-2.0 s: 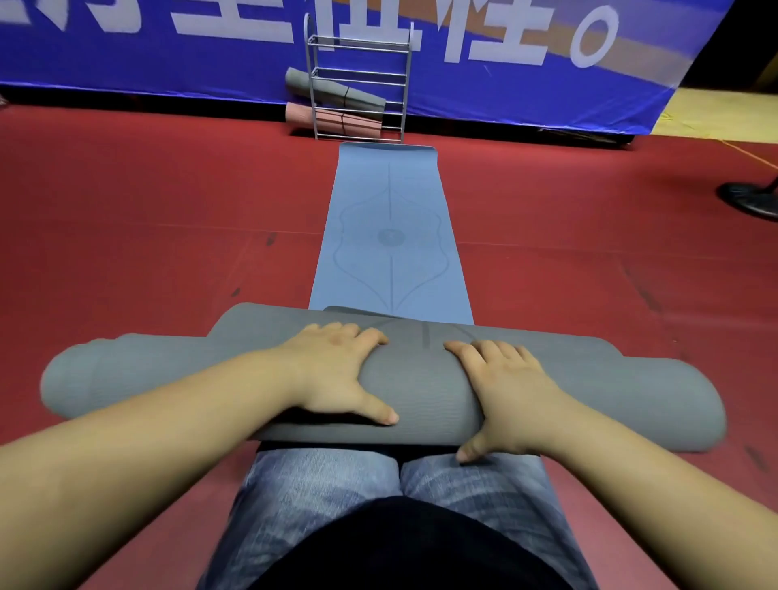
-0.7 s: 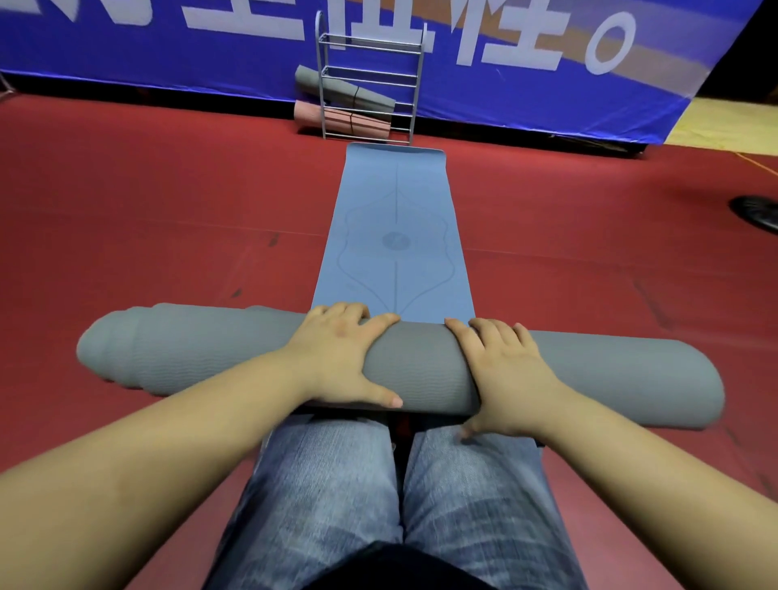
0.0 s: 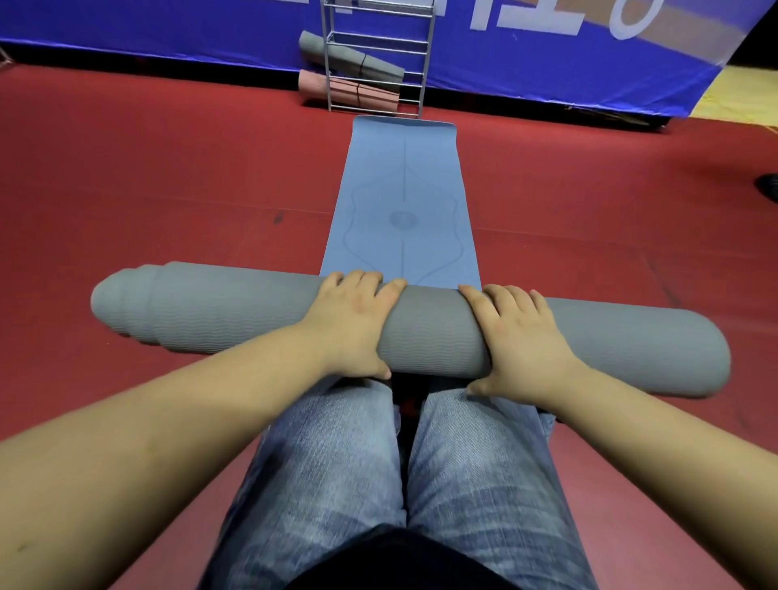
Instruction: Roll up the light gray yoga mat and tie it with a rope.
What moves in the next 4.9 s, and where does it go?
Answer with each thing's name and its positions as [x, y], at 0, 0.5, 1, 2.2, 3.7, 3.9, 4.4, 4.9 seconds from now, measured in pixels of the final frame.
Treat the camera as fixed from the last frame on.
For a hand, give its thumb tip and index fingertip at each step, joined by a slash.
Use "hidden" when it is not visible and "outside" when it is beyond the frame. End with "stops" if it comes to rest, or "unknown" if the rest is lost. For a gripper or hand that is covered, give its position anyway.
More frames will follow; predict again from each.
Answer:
light gray yoga mat: [416, 330] [416, 314] [413, 297] [410, 288] [465, 98] [474, 136] [449, 348] [424, 443]
left hand: [397, 371]/[408, 271] [386, 361]/[393, 259] [384, 327]/[383, 240] [377, 305]/[389, 246] [388, 138]/outside [358, 198]/[376, 31] [355, 427]/[353, 281] [342, 537]/[340, 405]
right hand: [460, 397]/[460, 281] [460, 365]/[456, 260] [452, 345]/[441, 257] [457, 325]/[448, 258] [556, 189]/[586, 7] [571, 223]/[591, 33] [568, 447]/[525, 277] [536, 567]/[501, 412]

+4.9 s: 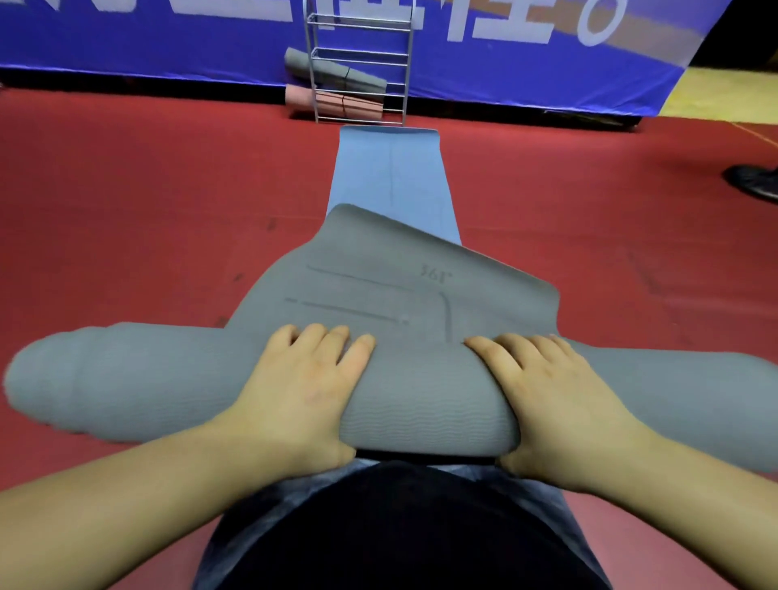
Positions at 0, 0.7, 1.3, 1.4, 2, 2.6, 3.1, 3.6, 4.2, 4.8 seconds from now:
light gray yoga mat: [413, 383] [413, 374] [415, 357] [415, 350] [414, 328] [419, 309] [418, 287] [411, 275] [413, 264] [411, 266]
left hand: [346, 459]/[339, 358] [371, 429]/[385, 319] [403, 397]/[395, 302] [401, 379]/[397, 290] [414, 338]/[405, 271] [420, 331]/[415, 254] [407, 320]/[404, 238] [396, 312]/[380, 226] [395, 300]/[383, 218] [371, 295]/[380, 227]
right hand: [510, 475]/[478, 357] [459, 450]/[456, 321] [443, 418]/[446, 306] [446, 402]/[447, 298] [447, 386]/[436, 277] [447, 368]/[439, 259] [452, 334]/[437, 239] [435, 312]/[428, 232] [456, 316]/[458, 222] [454, 301]/[450, 231]

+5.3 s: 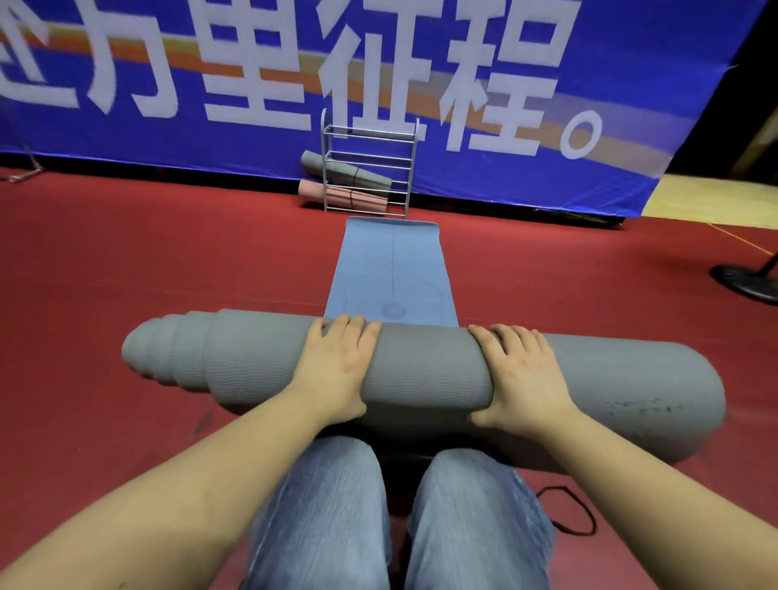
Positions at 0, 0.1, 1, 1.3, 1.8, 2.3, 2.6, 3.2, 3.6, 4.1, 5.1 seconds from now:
light gray yoga mat: [423, 375] [426, 361] outside outside outside [423, 579] [424, 546] [416, 499] [418, 471] [422, 439] [421, 403]
left hand: [353, 410]/[366, 330] [345, 402]/[358, 316] outside/[312, 543] outside/[319, 574] outside/[385, 484] outside/[417, 502] outside/[398, 528] [411, 552]/[405, 434] [410, 502]/[402, 402] [396, 493]/[402, 378] [397, 440]/[398, 356]
right hand: [475, 427]/[480, 340] [482, 414]/[487, 320] outside/[506, 541] outside outside/[457, 524] outside/[439, 498] outside/[432, 458] [449, 574]/[430, 426] [446, 562]/[439, 410] [449, 498]/[441, 372] [443, 466]/[440, 354]

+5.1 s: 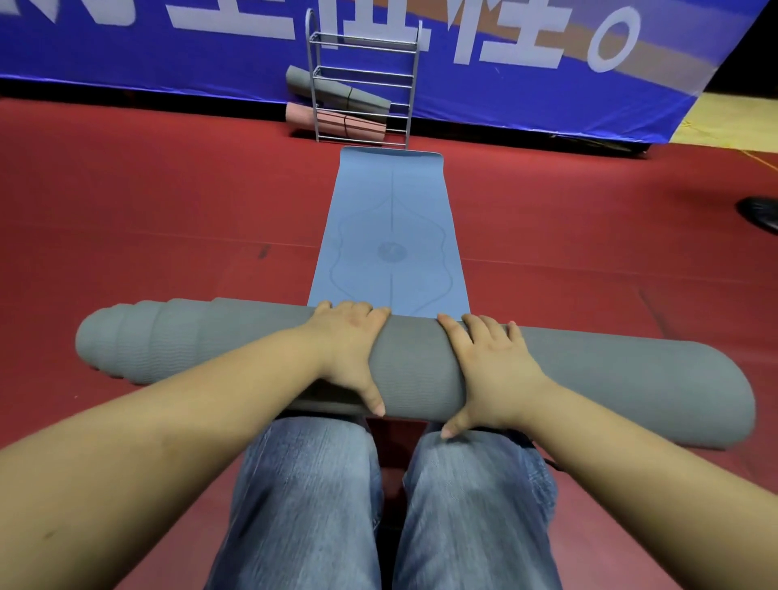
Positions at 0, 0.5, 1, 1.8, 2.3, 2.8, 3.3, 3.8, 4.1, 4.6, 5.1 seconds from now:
light gray yoga mat: [416, 367] [412, 358] [409, 355] [423, 425] [415, 529] [422, 469] [420, 415] [419, 384] [414, 382] [579, 133] [623, 110]
left hand: [387, 411]/[390, 311] [374, 400]/[380, 298] [361, 399]/[377, 304] [356, 492]/[375, 337] outside/[370, 437] [384, 563]/[412, 395] [411, 489]/[422, 343] [407, 424]/[414, 340] [405, 418]/[417, 331] [460, 256]/[456, 123] [588, 203]/[556, 118]
right hand: [439, 438]/[439, 310] [440, 401]/[424, 305] [442, 429]/[444, 326] [478, 514]/[483, 364] outside/[482, 467] [442, 531]/[431, 372] [447, 459]/[424, 345] [401, 404]/[385, 459] [425, 379]/[400, 384] [457, 193]/[477, 208] [529, 229]/[593, 193]

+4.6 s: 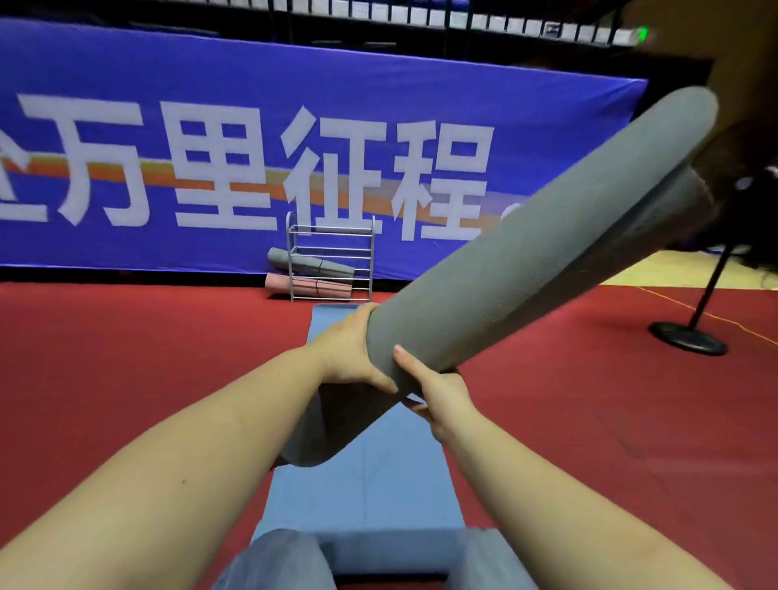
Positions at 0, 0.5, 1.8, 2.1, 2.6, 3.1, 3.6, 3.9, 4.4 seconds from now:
light gray yoga mat: [456, 310] [485, 292] [457, 449] [456, 442] [447, 446] [447, 452] [449, 460] [446, 467] [451, 496]
left hand: [397, 389]/[387, 307] [475, 347]/[451, 297] [457, 512]/[431, 467] [477, 451]/[422, 396] [471, 443]/[414, 394] [477, 407]/[416, 375] [477, 419]/[413, 385] [478, 435]/[416, 403] [485, 496]/[422, 454]
right hand: [389, 349]/[409, 355] [447, 367]/[487, 339] [437, 508]/[469, 467] [436, 505]/[475, 475] [430, 458]/[478, 421] [428, 469]/[478, 428] [433, 238]/[446, 219] [413, 353]/[424, 326] [429, 414]/[441, 380]

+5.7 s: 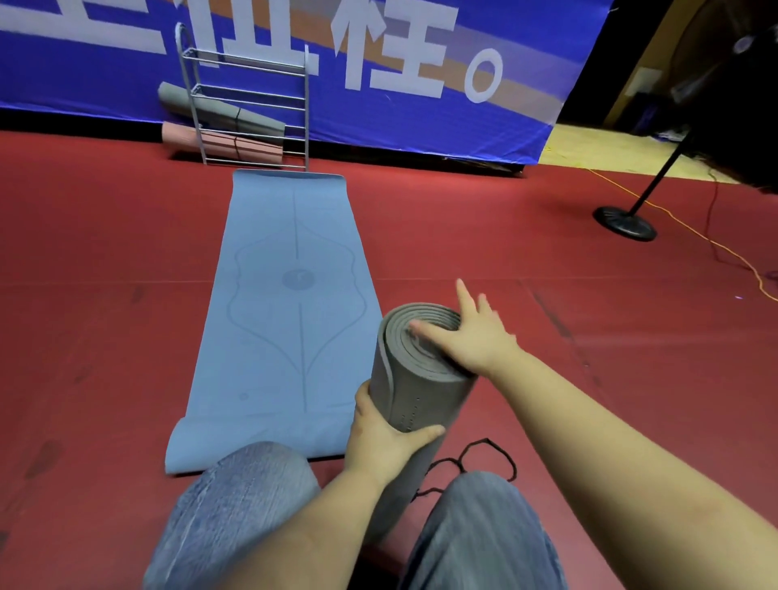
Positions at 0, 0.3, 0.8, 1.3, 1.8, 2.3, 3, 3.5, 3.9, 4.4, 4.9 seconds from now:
light gray yoga mat: [407, 426] [404, 431] [402, 398] [304, 240] [291, 389] [314, 424] [317, 446] [316, 439] [319, 396] [326, 382] [359, 433]
black rope loop: [439, 472] [439, 472] [439, 472] [439, 472] [439, 472] [439, 472] [445, 468] [432, 454] [406, 364] [404, 292] [395, 344]
left hand: [443, 429]/[371, 379] [446, 414]/[363, 337] [459, 332]/[366, 268] [438, 154]/outside [370, 381]/[351, 311] [411, 429]/[397, 374] [416, 454]/[403, 400] [413, 441]/[397, 388] [385, 391]/[355, 329] [384, 313]/[296, 233] [433, 383]/[340, 307]
right hand: [407, 327]/[449, 283] [420, 340]/[451, 305] [446, 270]/[451, 250] [440, 102]/[423, 104] [377, 369]/[370, 362] [420, 414]/[419, 421] [408, 480]/[425, 463] [441, 443]/[435, 440] [407, 346]/[402, 342] [357, 238]/[344, 229] [381, 323]/[361, 302]

